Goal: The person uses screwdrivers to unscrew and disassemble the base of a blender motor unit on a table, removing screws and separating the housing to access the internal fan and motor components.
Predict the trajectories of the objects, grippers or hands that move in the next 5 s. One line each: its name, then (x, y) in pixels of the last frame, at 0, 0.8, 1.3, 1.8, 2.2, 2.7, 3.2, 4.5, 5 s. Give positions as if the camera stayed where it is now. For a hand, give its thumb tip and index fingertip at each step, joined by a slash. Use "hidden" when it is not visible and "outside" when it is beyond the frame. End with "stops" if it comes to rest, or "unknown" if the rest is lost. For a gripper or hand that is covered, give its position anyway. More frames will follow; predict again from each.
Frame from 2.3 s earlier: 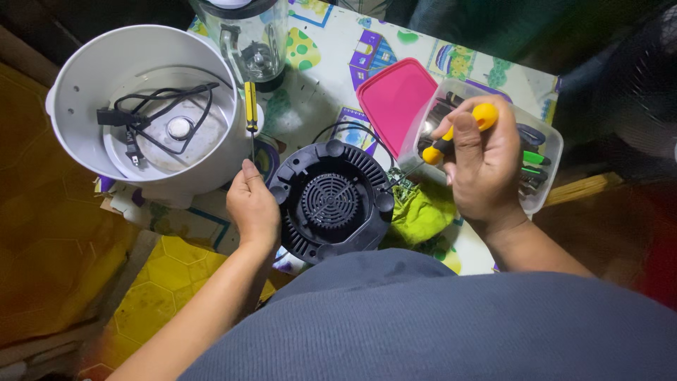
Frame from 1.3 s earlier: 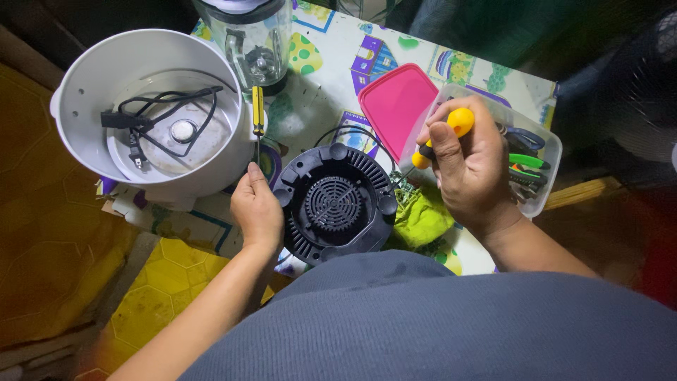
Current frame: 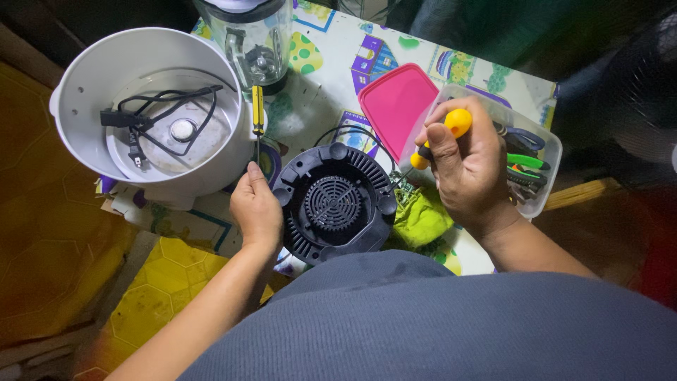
thick yellow and black screwdriver: (434, 144) (434, 144) (439, 143) (437, 144) (438, 144) (436, 145) (432, 145) (444, 138) (451, 139)
right hand: (430, 130)/(429, 127) (430, 132)/(427, 128) (436, 128)/(431, 126) (434, 130)/(432, 127) (435, 129)/(431, 126) (431, 129)/(429, 127) (446, 162)/(431, 128) (439, 147)/(434, 117) (441, 139)/(450, 124)

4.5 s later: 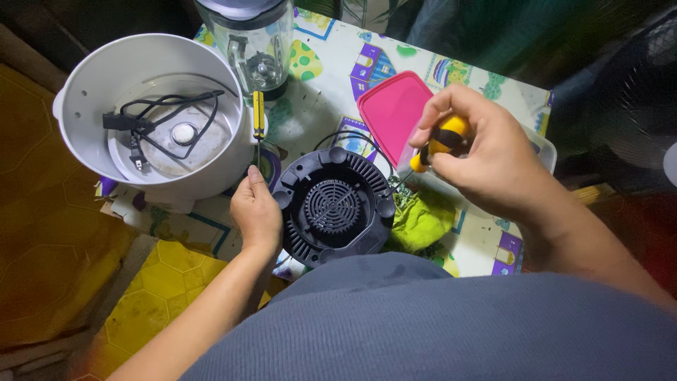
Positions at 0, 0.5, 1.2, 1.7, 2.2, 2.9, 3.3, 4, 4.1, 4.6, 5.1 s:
thick yellow and black screwdriver: (434, 148) (440, 149) (449, 146) (437, 142) (436, 134) (444, 130) (450, 107) (347, 94) (344, 97) (337, 102) (319, 92)
slim yellow screwdriver with black shaft: (259, 126) (258, 125) (258, 123) (257, 122) (257, 120) (255, 118) (255, 118) (265, 115) (267, 116) (275, 115) (273, 110)
black blender motor base: (333, 206) (333, 207) (334, 205) (332, 202) (331, 200) (331, 199) (331, 200) (335, 196) (338, 196) (344, 197) (341, 191)
left hand: (254, 167)/(266, 192) (253, 166)/(266, 192) (253, 164)/(267, 185) (251, 163)/(265, 187) (251, 161)/(265, 186) (250, 160)/(263, 184) (250, 160)/(264, 182) (259, 157)/(272, 175) (261, 159)/(274, 176) (268, 159)/(281, 179) (266, 153)/(279, 170)
right hand: (429, 156)/(424, 128) (431, 149)/(439, 135) (442, 143)/(447, 116) (426, 132)/(447, 114) (423, 130)/(428, 108) (438, 122)/(458, 80) (450, 90)/(479, 55) (344, 90)/(353, 56) (343, 91)/(350, 57) (333, 102)/(333, 59) (318, 92)/(299, 50)

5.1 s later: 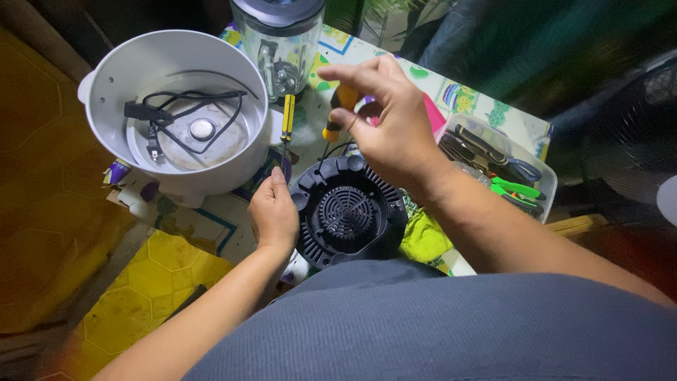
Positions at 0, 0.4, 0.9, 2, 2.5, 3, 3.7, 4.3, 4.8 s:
thick yellow and black screwdriver: (337, 116) (347, 111) (349, 103) (372, 102) (358, 101) (350, 103) (351, 108) (341, 100) (360, 98)
right hand: (337, 116)/(322, 76) (339, 107)/(334, 77) (339, 104)/(333, 62) (371, 78)/(377, 56) (349, 85)/(355, 48) (339, 93)/(339, 49) (339, 101)/(336, 81) (351, 100)/(353, 56) (361, 101)/(369, 45)

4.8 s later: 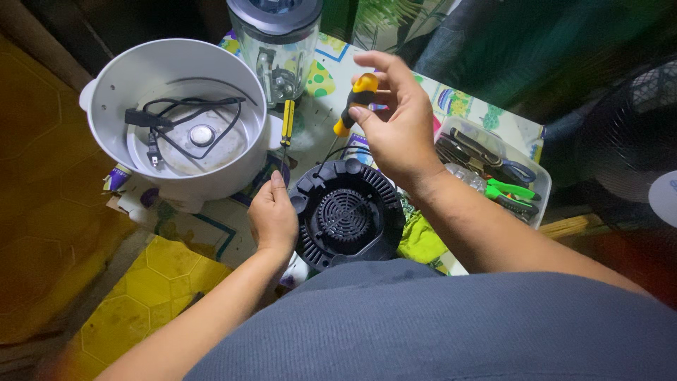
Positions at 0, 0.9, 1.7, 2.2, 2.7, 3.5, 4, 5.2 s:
thick yellow and black screwdriver: (351, 110) (378, 131) (346, 119) (423, 77) (513, 107) outside (567, 235) (521, 182)
slim yellow screwdriver with black shaft: (288, 133) (288, 130) (289, 128) (309, 127) (324, 115) (365, 84) (413, 71) (323, 118)
black blender motor base: (344, 215) (349, 213) (350, 212) (372, 218) (397, 221) (457, 231) (471, 238) (432, 230)
left hand: (277, 173)/(286, 189) (279, 170)/(289, 187) (280, 169)/(290, 190) (297, 171)/(306, 191) (315, 171)/(322, 182) (417, 188)/(359, 170) (420, 196)/(382, 153) (391, 205)/(338, 178)
right hand: (352, 113)/(357, 62) (372, 132)/(389, 106) (334, 124)/(336, 84) (417, 63)/(442, 30) (536, 84)/(530, 88) outside (534, 255)/(570, 229) (494, 191)/(511, 186)

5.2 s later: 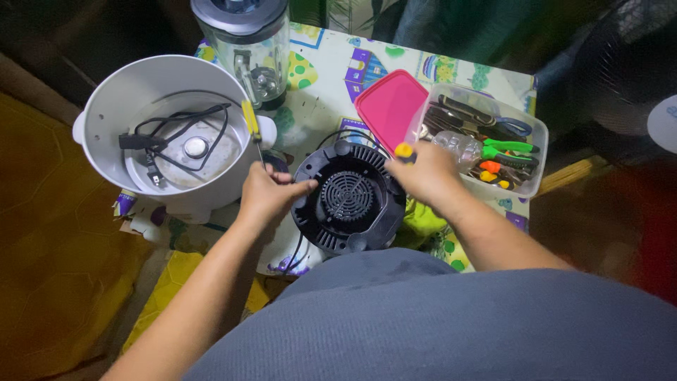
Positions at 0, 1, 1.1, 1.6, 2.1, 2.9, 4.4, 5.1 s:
thick yellow and black screwdriver: (404, 153) (371, 145) (374, 145) (370, 151) (332, 161) (328, 146) (314, 139) (394, 166)
slim yellow screwdriver with black shaft: (254, 129) (257, 159) (249, 164) (264, 164) (273, 159) (267, 157) (240, 161) (266, 156)
black blender motor base: (348, 197) (344, 194) (347, 194) (365, 193) (366, 204) (363, 199) (351, 196) (351, 196)
left hand: (314, 183)/(276, 170) (309, 206)/(280, 216) (309, 204)/(282, 217) (320, 214)/(293, 220) (327, 211)/(301, 218) (321, 212)/(294, 216) (286, 197)/(274, 215) (306, 201)/(284, 214)
right hand: (385, 163)/(400, 157) (360, 129)/(365, 140) (362, 128)/(369, 141) (353, 145)/(361, 141) (339, 171)/(320, 149) (331, 152)/(313, 124) (323, 144)/(295, 112) (389, 171)/(390, 128)

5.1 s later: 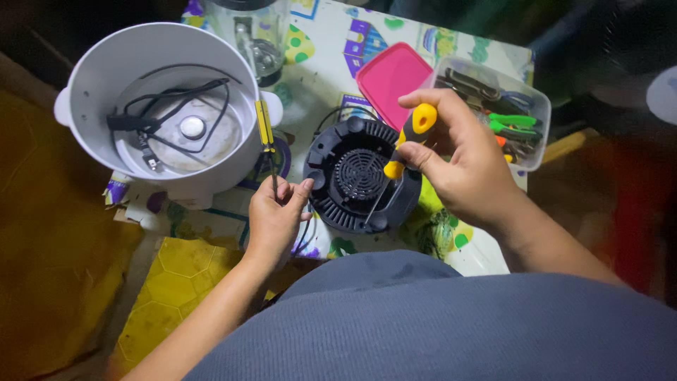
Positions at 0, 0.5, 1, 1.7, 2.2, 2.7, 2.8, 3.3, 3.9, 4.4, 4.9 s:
thick yellow and black screwdriver: (406, 145) (393, 188) (392, 190) (400, 209) (411, 157) (520, 113) (502, 127) hidden hidden (523, 137) (523, 137)
slim yellow screwdriver with black shaft: (266, 138) (272, 136) (274, 135) (286, 140) (315, 84) (294, 107) (286, 101) (403, 120) (421, 116) (410, 119) (389, 141)
black blender motor base: (362, 176) (362, 177) (365, 179) (369, 174) (374, 155) stops
left hand: (309, 183)/(286, 197) (313, 182)/(289, 196) (316, 183)/(292, 198) (337, 188)/(298, 188) (343, 139)/(310, 133) (287, 139)/(297, 140) (284, 141)/(292, 139) (349, 156)/(351, 144) (309, 181)/(304, 161) (312, 186)/(308, 162) (313, 186)/(312, 162)
right hand: (400, 150)/(402, 105) (393, 197)/(383, 160) (392, 202)/(380, 171) (394, 217)/(394, 203) (392, 156)/(401, 147) (505, 114)/(510, 107) (493, 129)/(505, 113) (396, 112)/(401, 107) (408, 119)/(422, 96) (394, 125)/(405, 98) (375, 153)/(380, 122)

